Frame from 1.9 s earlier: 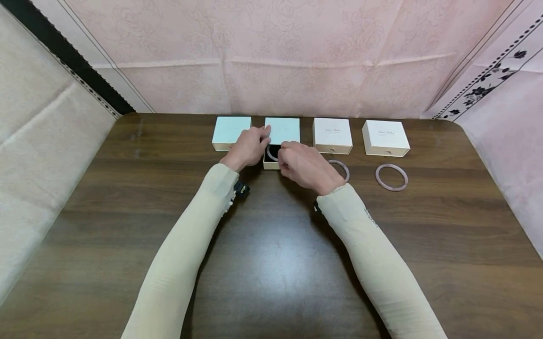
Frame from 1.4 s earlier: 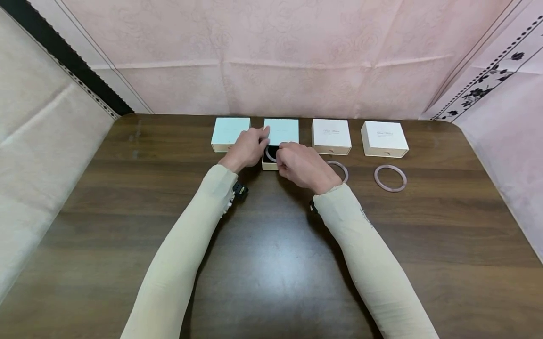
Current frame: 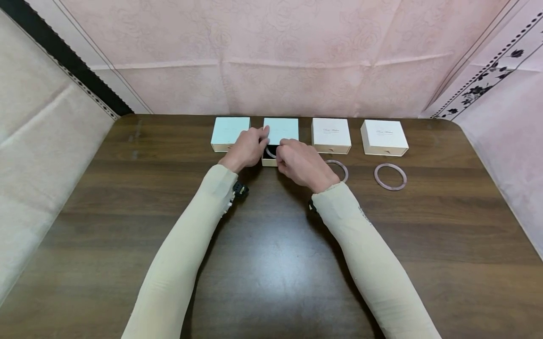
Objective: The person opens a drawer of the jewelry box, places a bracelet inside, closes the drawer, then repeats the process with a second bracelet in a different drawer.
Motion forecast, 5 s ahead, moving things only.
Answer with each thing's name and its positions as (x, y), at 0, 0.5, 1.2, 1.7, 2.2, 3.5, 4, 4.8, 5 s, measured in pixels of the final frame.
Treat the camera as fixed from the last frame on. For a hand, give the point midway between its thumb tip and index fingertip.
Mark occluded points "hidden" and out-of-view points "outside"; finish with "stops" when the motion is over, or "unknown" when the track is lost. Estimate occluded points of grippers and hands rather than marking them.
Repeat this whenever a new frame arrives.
right hand: (284, 166) (283, 165) (283, 164) (283, 163) (282, 161) (281, 159) stops

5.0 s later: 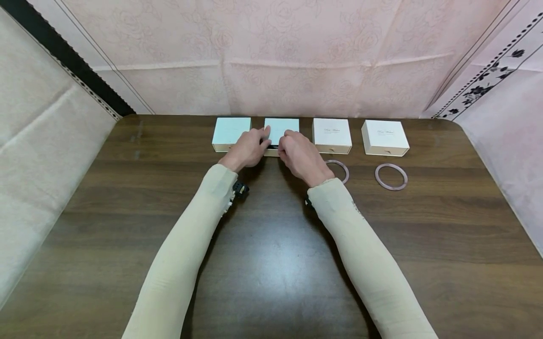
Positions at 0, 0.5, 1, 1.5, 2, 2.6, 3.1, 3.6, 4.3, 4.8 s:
right hand: (281, 155) (283, 156) (281, 155) (281, 154) (281, 154) (281, 152) (285, 147) (288, 146) stops

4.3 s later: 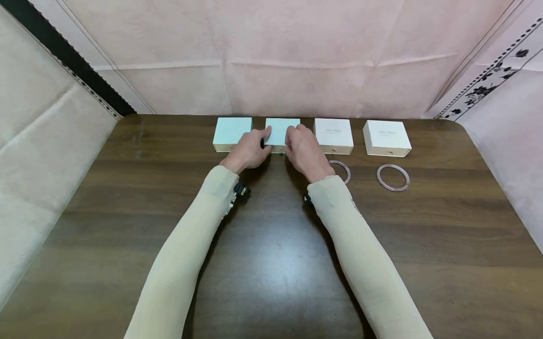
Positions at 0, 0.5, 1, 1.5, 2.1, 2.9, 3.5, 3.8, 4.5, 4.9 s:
left hand: (270, 135) (270, 132) (274, 126) (284, 122) (297, 126) (307, 130) (319, 131) (322, 137) stops
right hand: (287, 146) (291, 147) (298, 146) (310, 145) (322, 148) (333, 152) stops

